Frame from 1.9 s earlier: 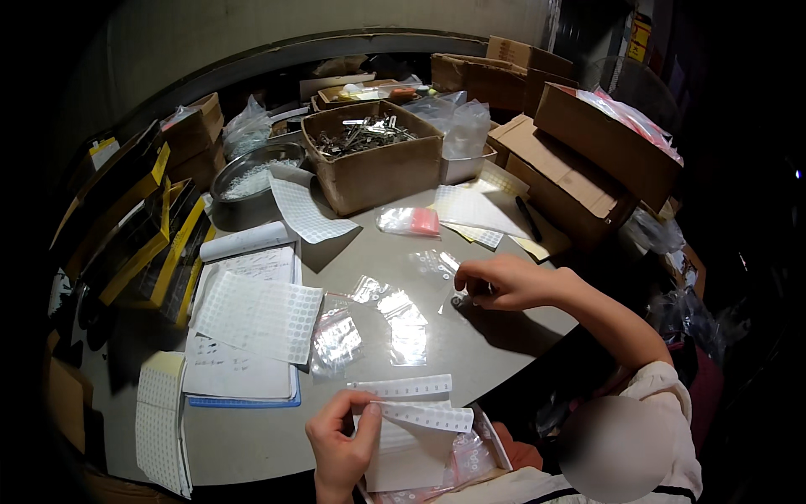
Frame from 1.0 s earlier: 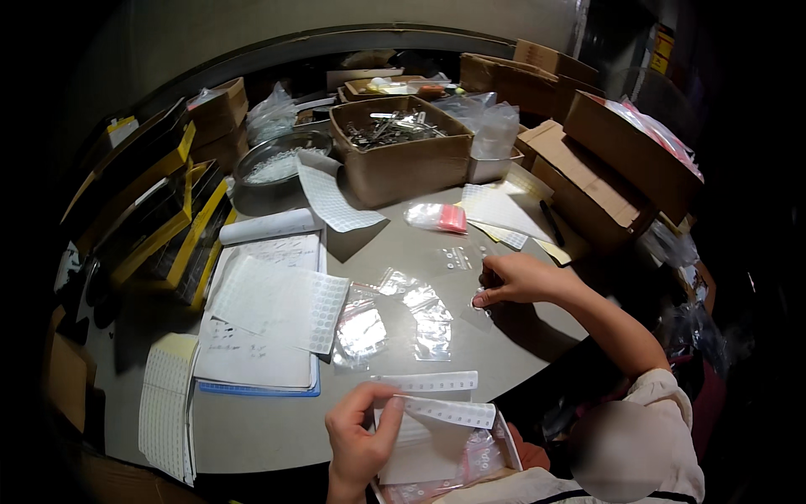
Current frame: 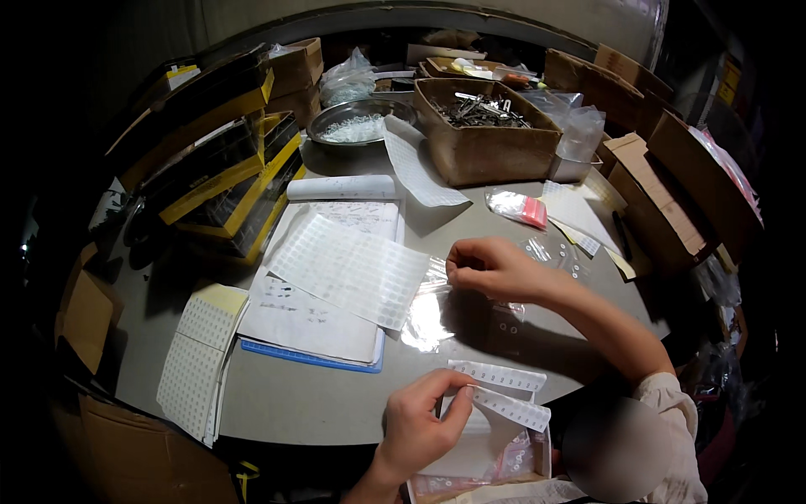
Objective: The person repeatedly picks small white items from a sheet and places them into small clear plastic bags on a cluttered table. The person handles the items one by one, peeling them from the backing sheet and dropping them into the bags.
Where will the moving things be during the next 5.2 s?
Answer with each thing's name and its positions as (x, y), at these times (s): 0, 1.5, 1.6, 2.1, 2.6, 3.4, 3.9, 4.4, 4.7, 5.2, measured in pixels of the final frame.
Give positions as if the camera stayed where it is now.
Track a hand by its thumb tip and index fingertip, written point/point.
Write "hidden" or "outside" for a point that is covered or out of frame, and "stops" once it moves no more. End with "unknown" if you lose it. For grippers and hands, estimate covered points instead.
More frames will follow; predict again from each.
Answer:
white sticker sheets: (489, 416) (383, 446) (370, 444) (289, 454) (271, 471) (378, 454) (424, 439) (446, 446) (451, 447) (452, 449)
bunch of small clear zip bags: hidden (504, 295) (508, 301) (497, 312) (505, 358) (509, 463) stops
left hand: (465, 390)/(466, 383) (300, 406)/(317, 390) (278, 407)/(297, 389) (233, 389)/(246, 381) (211, 406)/(228, 395) (315, 426)/(319, 419) (392, 425)/(383, 397) (391, 421)/(392, 411) (400, 418)/(406, 399) (427, 413)/(422, 402)
right hand: (454, 286)/(454, 283) (514, 298)/(506, 245) (494, 315)/(487, 262) (508, 324)/(492, 277) (520, 350)/(492, 317) (519, 422)/(495, 426) (464, 418)/(441, 399) (478, 408)/(452, 397) (494, 404)/(457, 400) (470, 416)/(451, 401)

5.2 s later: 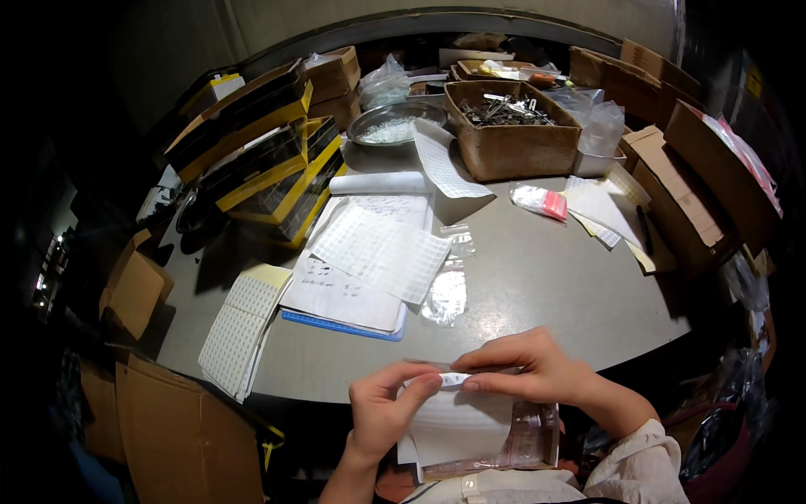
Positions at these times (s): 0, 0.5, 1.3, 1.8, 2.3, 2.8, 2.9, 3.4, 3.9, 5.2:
white sticker sheets: (456, 416) (458, 414) (454, 402) (466, 391) (458, 389) (457, 392) (460, 394) (463, 393) stops
left hand: (437, 380)/(434, 370) (443, 386)/(439, 371) (423, 381)/(420, 375) (442, 367)/(443, 358) (443, 368)/(440, 355) (444, 373)/(447, 359) (441, 372)/(445, 357) (439, 367)/(442, 355) (441, 369)/(442, 355) (425, 362)/(426, 354)
right hand: (473, 383)/(459, 369) (468, 381)/(463, 367) (501, 356)/(498, 354) (485, 321)/(474, 307) (459, 362)/(453, 341) (464, 356)/(448, 335) (464, 360)/(445, 338) (482, 362)/(464, 334) (492, 365)/(481, 334) (509, 337)/(510, 333)

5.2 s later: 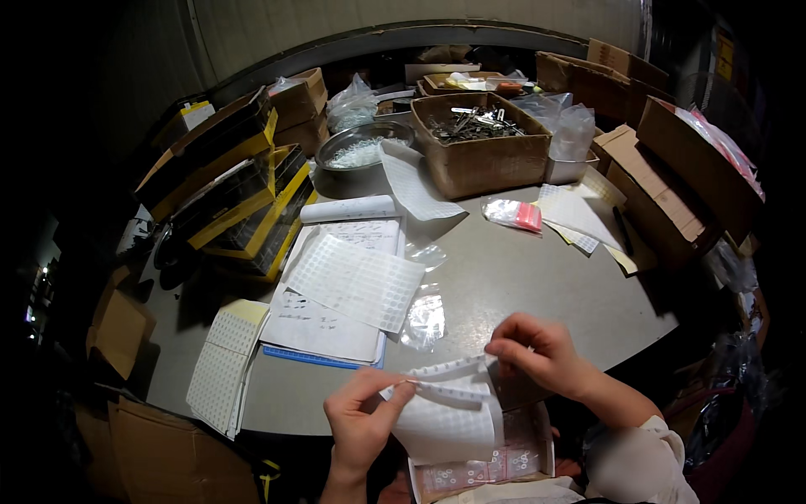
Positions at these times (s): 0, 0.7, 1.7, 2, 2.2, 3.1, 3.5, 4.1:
small clear zip bag: hidden hidden (483, 315) (488, 313) (491, 312) (510, 306) (510, 306) (502, 303)
small clear zip bag: hidden hidden (448, 314) (451, 311) (465, 314) (476, 313) stops
left hand: (408, 389)/(408, 381) (409, 373)/(402, 371) (414, 378)/(409, 377) (412, 378)/(407, 375) (414, 379)/(409, 375) (408, 381)/(405, 379) stops
right hand: (490, 357)/(491, 352) (470, 387)/(456, 371) (490, 307)/(505, 291) (472, 309)/(471, 298) (475, 313)/(477, 301) (485, 388)/(470, 369) (500, 378)/(491, 363) (512, 319)/(519, 305)

